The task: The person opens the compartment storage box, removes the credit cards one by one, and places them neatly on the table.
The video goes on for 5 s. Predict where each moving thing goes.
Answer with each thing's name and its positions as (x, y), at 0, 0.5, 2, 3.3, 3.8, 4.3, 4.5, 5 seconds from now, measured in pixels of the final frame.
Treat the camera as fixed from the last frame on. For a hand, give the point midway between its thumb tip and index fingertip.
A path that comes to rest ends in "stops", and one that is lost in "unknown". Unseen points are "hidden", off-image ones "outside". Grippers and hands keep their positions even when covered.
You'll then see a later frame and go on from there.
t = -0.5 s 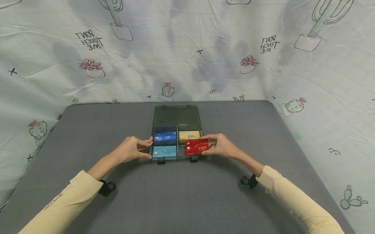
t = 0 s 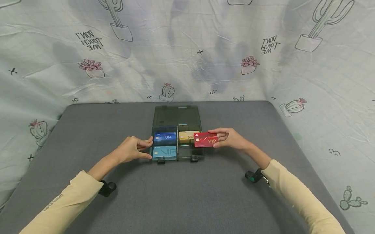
red VIP card: (206, 140) (219, 133) (223, 124) (219, 120) stops
right hand: (209, 140) (222, 133) (227, 123) (222, 120) (224, 120) (223, 120) (224, 120) (225, 116)

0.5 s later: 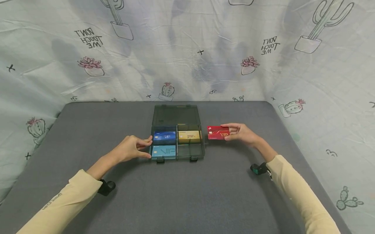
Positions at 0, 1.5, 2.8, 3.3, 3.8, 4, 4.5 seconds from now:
red VIP card: (219, 133) (223, 124) (218, 120) stops
right hand: (222, 133) (226, 123) (221, 120) (223, 120) (223, 120) (223, 120) (225, 116)

